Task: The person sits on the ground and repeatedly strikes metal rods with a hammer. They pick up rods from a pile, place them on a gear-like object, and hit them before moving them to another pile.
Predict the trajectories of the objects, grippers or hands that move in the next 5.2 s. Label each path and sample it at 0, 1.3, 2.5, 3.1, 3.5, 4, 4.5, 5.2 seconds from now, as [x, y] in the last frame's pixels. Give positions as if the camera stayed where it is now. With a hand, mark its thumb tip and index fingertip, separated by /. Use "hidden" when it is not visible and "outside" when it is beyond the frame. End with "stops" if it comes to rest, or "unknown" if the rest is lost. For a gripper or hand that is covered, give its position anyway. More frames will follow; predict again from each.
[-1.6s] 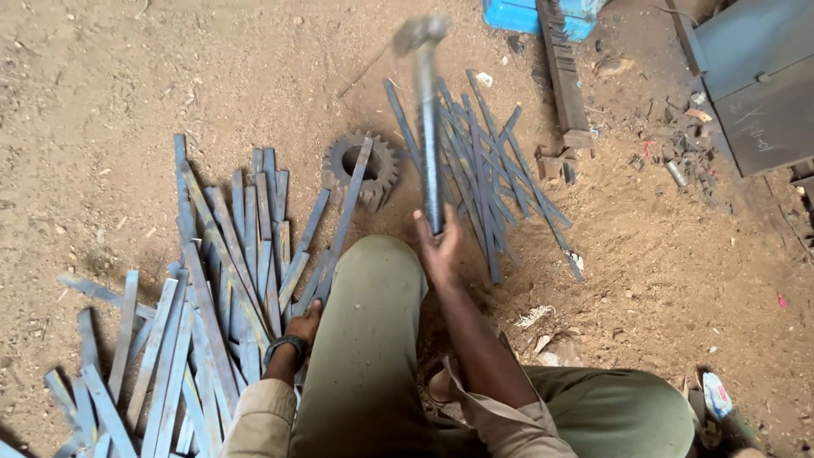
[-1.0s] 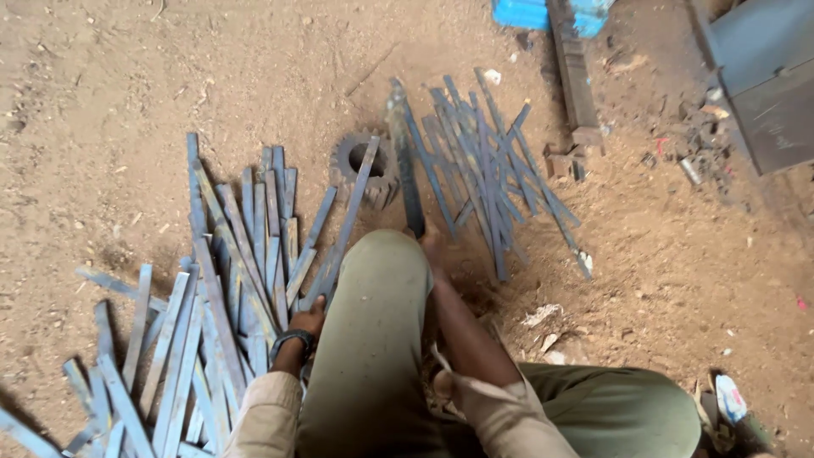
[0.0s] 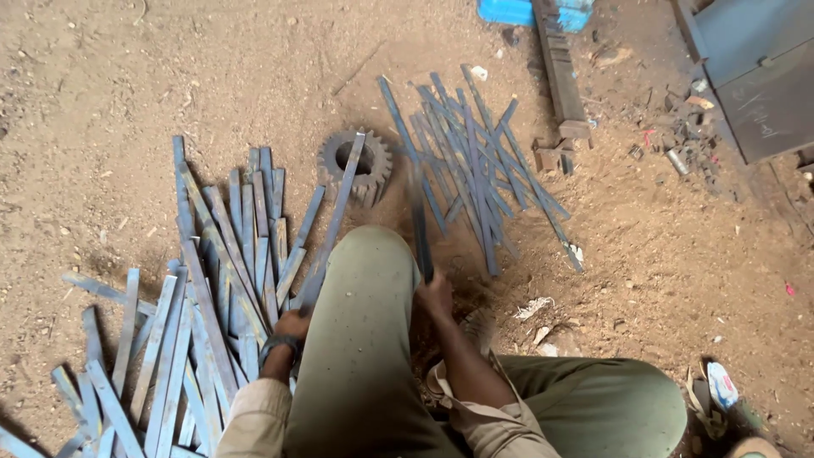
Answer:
ball-peen hammer with dark handle: [418, 223] [520, 145] [442, 261] [439, 263] [431, 167] [381, 169] [404, 126] [438, 255]
flat blue-grey metal strip: [338, 211] [326, 190] [348, 163] [339, 178] [353, 178] [356, 186] [356, 195] [347, 200]
left hand: [322, 304]/[303, 312] [310, 260]/[319, 288] [348, 178]/[361, 179] [349, 249]/[344, 247] [346, 258]/[345, 270] [344, 265]/[343, 276] [339, 276]/[343, 288] [336, 277]/[327, 283]
right hand: [415, 271]/[424, 274] [409, 197]/[449, 182] [426, 305]/[436, 318] [425, 296]/[427, 305] [416, 242]/[427, 237] [386, 233]/[395, 240] [398, 212]/[402, 209] [423, 294]/[429, 302]

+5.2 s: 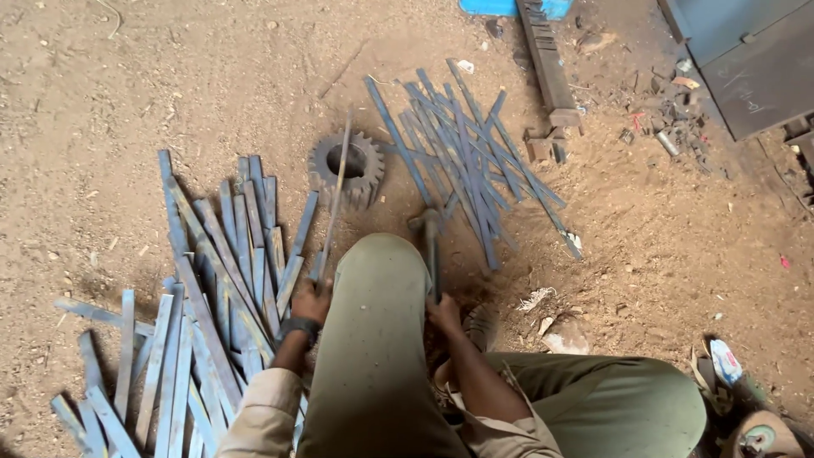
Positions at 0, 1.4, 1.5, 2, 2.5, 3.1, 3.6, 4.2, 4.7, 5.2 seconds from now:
ball-peen hammer with dark handle: [432, 251] [427, 180] [401, 179] [398, 167] [389, 135] [379, 163] [381, 175] [438, 245] [430, 255] [429, 239]
flat blue-grey metal strip: [336, 201] [352, 162] [354, 163] [355, 161] [351, 168] [340, 224] [335, 240] [336, 196] [355, 164] [346, 156]
left hand: [330, 280]/[322, 287] [351, 234]/[350, 248] [353, 236]/[351, 253] [347, 229]/[349, 249] [345, 239]/[343, 249] [323, 317]/[328, 339] [316, 338]/[319, 354] [322, 229]/[342, 241] [361, 179]/[384, 187] [332, 239]/[321, 237]
right hand: [420, 291]/[426, 298] [408, 251]/[407, 256] [403, 245]/[402, 249] [408, 240]/[407, 241] [430, 206]/[414, 208] [394, 228]/[396, 228] [394, 233]/[402, 232] [429, 290]/[442, 293] [419, 300]/[432, 307] [422, 289]/[430, 289]

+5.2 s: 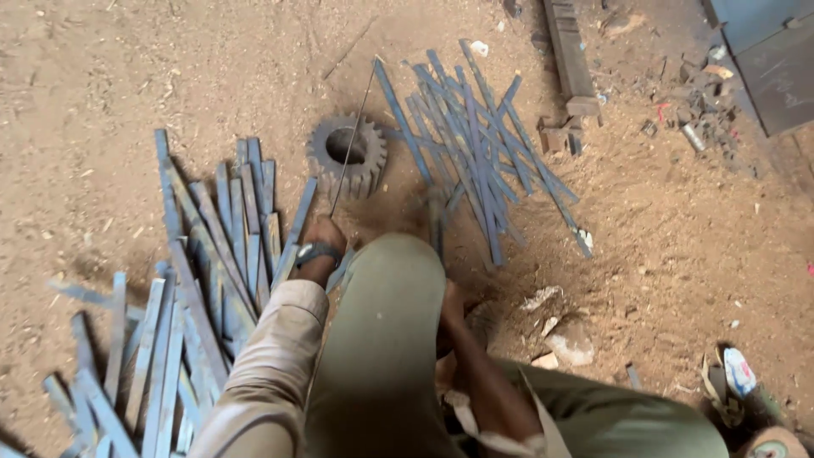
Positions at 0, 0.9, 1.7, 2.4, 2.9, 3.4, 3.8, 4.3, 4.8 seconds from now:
ball-peen hammer with dark handle: [436, 229] [451, 224] [452, 248] [486, 160] [443, 219] [426, 244] [422, 231] [430, 254] [460, 155]
flat blue-grey metal strip: [352, 140] [352, 146] [347, 144] [354, 155] [354, 156] [346, 159] [360, 140] [338, 163] [337, 188]
left hand: [337, 227]/[324, 224] [345, 223]/[352, 227] [345, 190]/[354, 193] [328, 233]/[323, 232] [344, 235]/[345, 240] [346, 223]/[353, 233] [360, 155]/[387, 165] [319, 243]/[318, 244] [327, 283]/[325, 288]
right hand: [428, 280]/[435, 279] [431, 281]/[449, 275] [437, 292]/[438, 300] [417, 220]/[438, 207] [425, 279]/[438, 275] [420, 297]/[438, 282] [421, 296]/[435, 285] [417, 298]/[426, 304] [421, 233]/[428, 222]

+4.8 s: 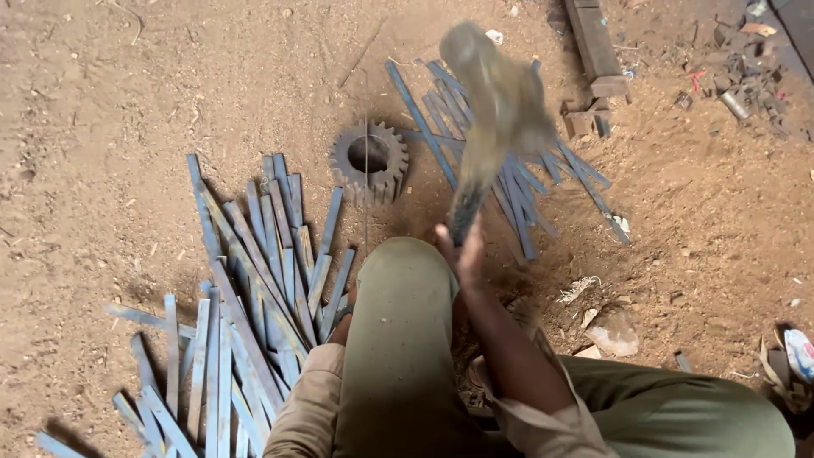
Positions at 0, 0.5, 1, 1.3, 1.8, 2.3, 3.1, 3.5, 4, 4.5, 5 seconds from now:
ball-peen hammer with dark handle: [485, 146] [426, 111] [391, 151] [445, 169] [431, 75] [403, 193] [453, 236] [440, 81] [372, 177] [469, 267] [455, 270]
flat blue-grey metal strip: [366, 191] [362, 217] [358, 204] [351, 224] [336, 241] [339, 241] [336, 220] [334, 208] [333, 198] [349, 203] [337, 127]
left hand: [364, 284]/[362, 288] [361, 311]/[360, 319] [356, 320]/[354, 332] [347, 323]/[344, 337] [342, 331]/[342, 351] [343, 331]/[338, 339] [334, 333]/[325, 333] [332, 343]/[323, 344] [333, 340]/[324, 345] [361, 274]/[346, 272] [344, 267]/[338, 276]
right hand: [451, 227]/[457, 216] [419, 198]/[424, 192] [399, 210]/[404, 212] [436, 229]/[441, 235] [421, 197]/[431, 189] [431, 251]/[433, 239] [441, 265]/[444, 271] [425, 203]/[459, 169] [412, 243]/[411, 202] [478, 300]/[491, 270] [451, 314]/[465, 283]

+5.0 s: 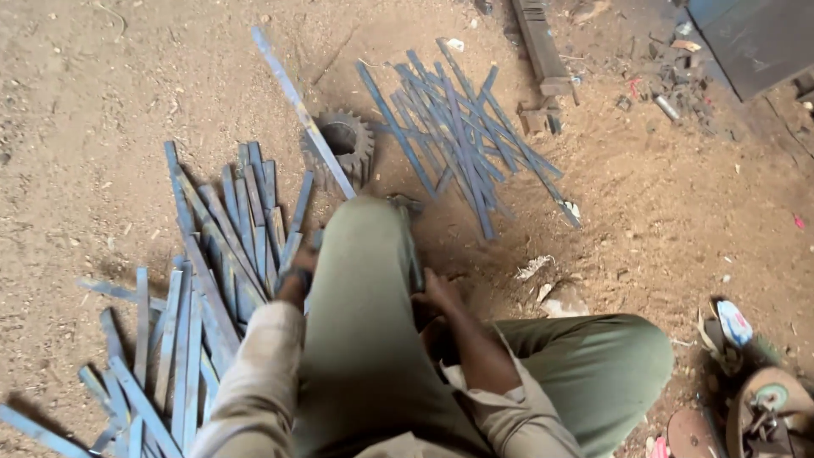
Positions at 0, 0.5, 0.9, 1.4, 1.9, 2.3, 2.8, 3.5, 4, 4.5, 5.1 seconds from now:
ball-peen hammer with dark handle: [415, 248] [402, 243] [402, 243] [402, 243] [402, 243] [402, 243] [402, 246] [402, 203] [376, 110] [412, 208] [411, 237]
flat blue-grey metal strip: [307, 118] [306, 225] [292, 216] [311, 215] [323, 97] [341, 154] [338, 146] [337, 169] [339, 165] [345, 166] [347, 143]
left hand: [312, 249]/[306, 260] [164, 179]/[170, 189] [353, 239]/[340, 234] [384, 236]/[366, 225] [376, 178]/[360, 185] [369, 219]/[366, 224] [338, 157]/[363, 159] [351, 248]/[344, 244] [348, 255]/[340, 249] [356, 224]/[370, 229] [351, 164]/[372, 166]
right hand: [415, 298]/[428, 269] [396, 268]/[399, 237] [378, 282]/[377, 269] [376, 266]/[393, 270] [383, 217]/[384, 194] [432, 254]/[439, 248] [415, 302]/[423, 281] [410, 245]/[414, 254] [386, 184]/[383, 194] [411, 250]/[425, 259] [423, 278]/[433, 273]

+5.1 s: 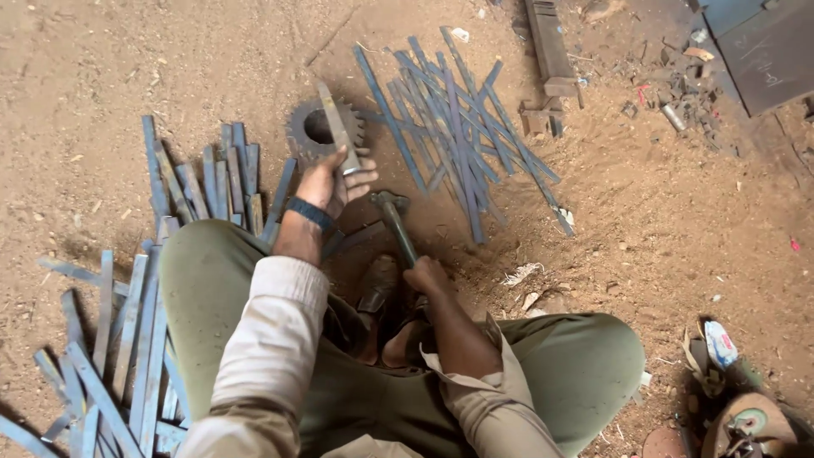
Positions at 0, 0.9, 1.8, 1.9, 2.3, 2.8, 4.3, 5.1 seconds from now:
ball-peen hammer with dark handle: [398, 230] [432, 47] [399, 215] [401, 216] [393, 207] [392, 209] [396, 186] [393, 166]
flat blue-grey metal strip: [337, 127] [332, 172] [336, 145] [336, 138] [333, 128] [332, 128] [330, 146] [333, 134]
left hand: [340, 149]/[362, 154] [343, 241]/[354, 270] [353, 188]/[373, 194] [348, 176]/[371, 180] [335, 148]/[360, 150] [334, 148]/[357, 148] [339, 197]/[340, 222] [341, 207]/[357, 228]
right hand: [409, 273]/[420, 268] [374, 144]/[390, 117] [407, 236]/[425, 229] [404, 235]/[421, 227] [398, 235]/[412, 226] [397, 237]/[416, 223] [401, 234]/[404, 243] [406, 224]/[420, 231]

